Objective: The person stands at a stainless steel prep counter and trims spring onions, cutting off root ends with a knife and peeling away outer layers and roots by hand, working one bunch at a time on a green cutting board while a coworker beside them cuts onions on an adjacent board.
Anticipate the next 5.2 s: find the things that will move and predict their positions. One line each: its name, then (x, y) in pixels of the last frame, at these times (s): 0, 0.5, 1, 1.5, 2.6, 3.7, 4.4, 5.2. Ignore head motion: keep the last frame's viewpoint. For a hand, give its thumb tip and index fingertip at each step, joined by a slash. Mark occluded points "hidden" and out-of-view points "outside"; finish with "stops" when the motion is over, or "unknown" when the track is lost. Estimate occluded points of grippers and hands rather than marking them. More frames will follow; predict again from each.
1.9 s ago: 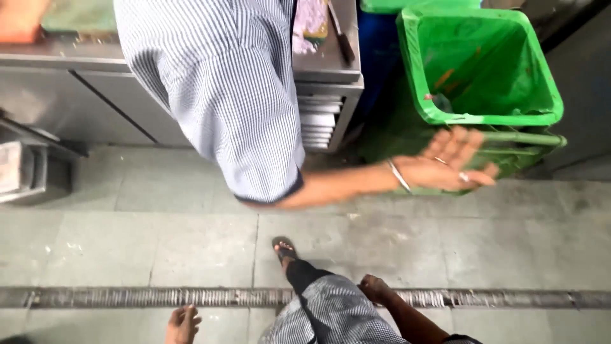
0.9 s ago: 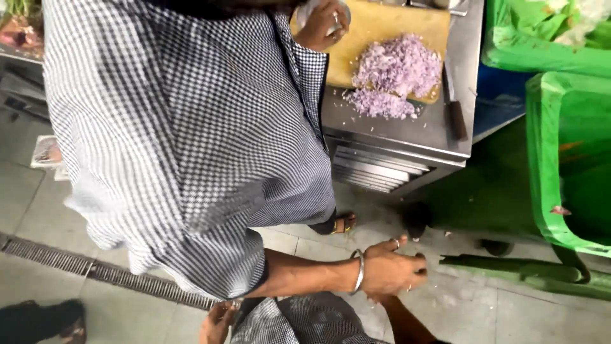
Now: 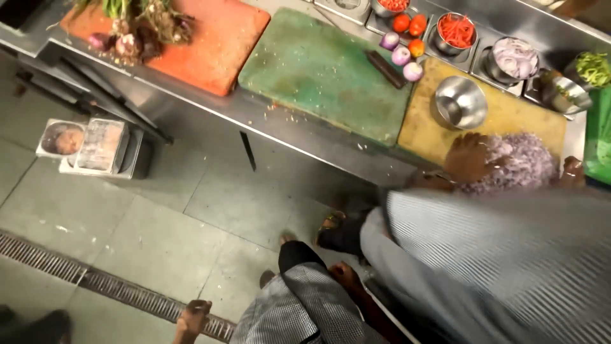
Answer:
left hand: (214, 299)/(209, 300) (232, 218)/(227, 214) (296, 125)/(300, 117) (299, 123)/(298, 116) (297, 118)/(294, 114) (273, 276)/(279, 270) (273, 247)/(276, 245) (278, 218)/(278, 216)
right hand: (330, 267)/(332, 268) (322, 241)/(325, 247) (347, 189)/(354, 190) (356, 177)/(358, 176) (355, 198)/(364, 201) (279, 275)/(282, 274) (287, 254)/(291, 252) (289, 232)/(297, 231)

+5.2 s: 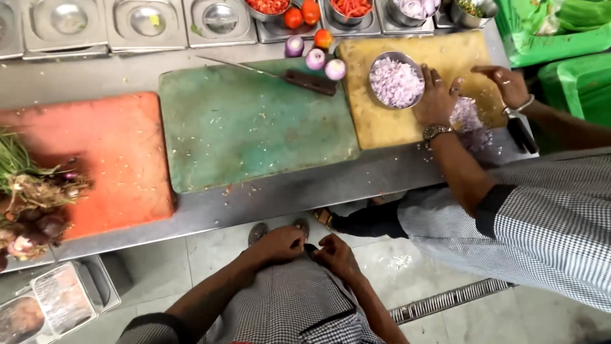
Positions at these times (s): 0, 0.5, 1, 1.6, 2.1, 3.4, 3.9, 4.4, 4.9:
long knife with dark handle: (271, 75) (271, 75) (302, 74) (313, 161) (305, 165) (294, 156) (297, 158) (323, 151) (235, 195)
left hand: (300, 248)/(298, 245) (287, 232)/(285, 232) (259, 246)/(257, 241) (271, 218)/(269, 215) (223, 203)/(221, 202) (124, 188)/(97, 187) (134, 187)/(108, 184) (138, 188)/(110, 185) (157, 182)/(127, 174)
right hand: (317, 252)/(323, 245) (329, 138)/(334, 129) (322, 106)/(329, 84) (342, 199)/(339, 203) (326, 200)/(336, 198) (308, 203)/(319, 201) (308, 204)/(317, 199) (338, 185)/(345, 184) (284, 207)/(289, 205)

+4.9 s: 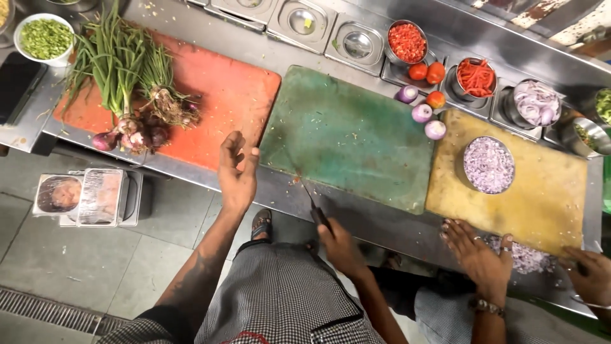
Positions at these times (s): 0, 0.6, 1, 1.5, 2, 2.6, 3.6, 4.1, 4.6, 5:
long knife with dark handle: (306, 191) (305, 192) (402, 184) (294, 200) (318, 206) (288, 176) (362, 205) (323, 178) (271, 132) (287, 113)
green cutting board: (348, 137) (348, 137) (348, 137) (348, 137) (348, 137) (348, 137) (348, 137) (348, 137) (348, 137) (366, 134)
left hand: (255, 149)/(235, 132) (269, 157)/(254, 138) (263, 159)/(246, 141) (266, 158)/(250, 140) (278, 165)/(264, 145) (299, 186)/(289, 163) (321, 208)/(314, 188) (340, 214)/(342, 215) (293, 161)/(298, 166) (302, 138)/(305, 145)
right hand: (332, 224)/(335, 225) (325, 217)/(327, 218) (391, 211)/(390, 217) (311, 233)/(318, 226) (337, 234)/(333, 240) (316, 213)/(320, 214) (371, 247)/(370, 243) (350, 222)/(353, 204) (378, 228)/(395, 216) (378, 206)/(392, 192)

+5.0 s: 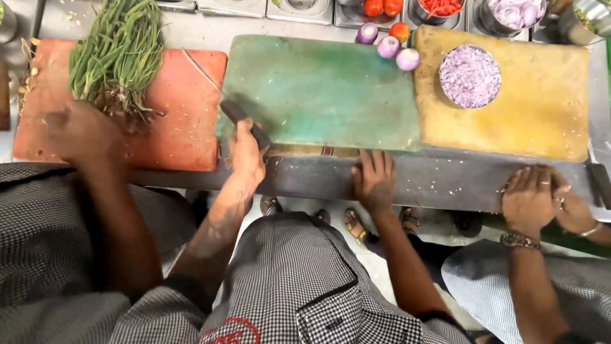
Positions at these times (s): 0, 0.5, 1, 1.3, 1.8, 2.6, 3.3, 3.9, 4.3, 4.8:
long knife with dark handle: (221, 97) (219, 91) (218, 90) (232, 90) (249, 97) (250, 111) (232, 114) (232, 102) (240, 104) (239, 108)
green cutting board: (320, 93) (321, 88) (322, 81) (339, 81) (349, 96) (338, 103) (331, 97) (322, 86) (339, 89) (337, 99)
small tan cloth: (310, 151) (310, 151) (391, 152) (338, 148) (345, 162) (317, 116) (316, 103) (376, 175) (318, 184) (326, 181)
left hand: (247, 120)/(256, 126) (243, 111)/(254, 117) (237, 111)/(248, 113) (253, 113)/(263, 115) (263, 121)/(271, 121) (264, 147)/(272, 146) (251, 151)/(265, 152) (247, 138)/(261, 140) (252, 133)/(266, 136) (248, 139)/(263, 142)
right hand: (353, 168)/(364, 148) (330, 161)/(336, 141) (380, 161)/(391, 153) (334, 168)/(338, 166) (337, 177)/(345, 172) (318, 136)/(327, 118) (312, 134)/(315, 116) (387, 200)/(389, 183) (308, 195)/(294, 184) (339, 205)/(332, 178)

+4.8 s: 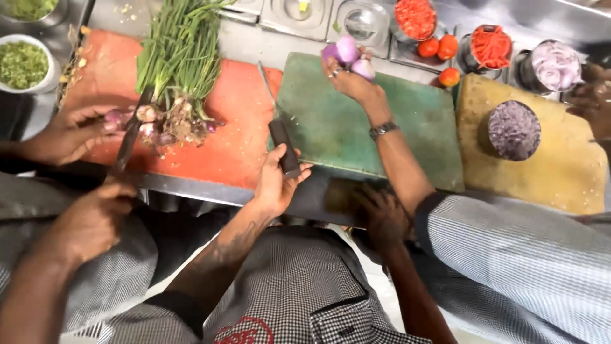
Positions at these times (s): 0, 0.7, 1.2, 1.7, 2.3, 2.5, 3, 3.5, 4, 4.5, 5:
long knife with dark handle: (276, 117) (277, 121) (276, 125) (266, 129) (255, 137) (254, 139) (246, 142) (300, 155) (327, 169) (327, 183) (341, 173)
green cutting board: (368, 120) (387, 122) (380, 126) (379, 129) (380, 128) (377, 128) (367, 131) (382, 131) stops
left hand: (280, 146)/(292, 151) (277, 156)/(290, 162) (279, 163)/(290, 168) (275, 169)/(284, 172) (270, 175)/(281, 176) (273, 176)/(282, 178) (269, 178)/(278, 179) (324, 191)/(328, 197) (338, 199)/(337, 198) (325, 187)/(324, 186) (326, 201)/(326, 203)
right hand: (355, 221)/(352, 194) (355, 199)/(358, 182) (390, 208)/(395, 203) (397, 202)/(394, 201) (391, 209)/(389, 203) (391, 210)/(391, 205) (385, 207)/(383, 199) (375, 207)/(373, 202) (363, 211)/(360, 203) (358, 228)/(359, 213) (365, 218)/(373, 201)

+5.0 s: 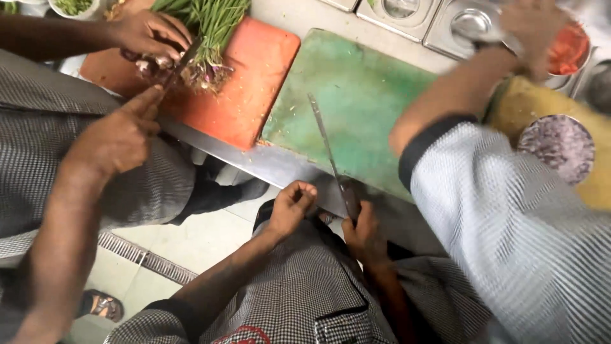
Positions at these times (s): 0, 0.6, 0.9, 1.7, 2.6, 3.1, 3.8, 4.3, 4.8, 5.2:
long knife with dark handle: (335, 168) (352, 167) (393, 172) (362, 165) (370, 169) (364, 171) (366, 170) (375, 176) stops
left hand: (313, 193)/(313, 194) (302, 202)/(303, 202) (298, 208)/(299, 206) (303, 211)/(303, 207) (331, 189)/(339, 172) (330, 185)/(337, 171) (331, 187)/(342, 172) (335, 186)/(343, 176) stops
right hand: (348, 218)/(361, 203) (354, 216)/(370, 205) (369, 213)/(377, 201) (360, 213)/(352, 215) (366, 210)/(368, 205) (364, 211)/(363, 209) (365, 212)/(367, 211) (368, 216)/(367, 218) stops

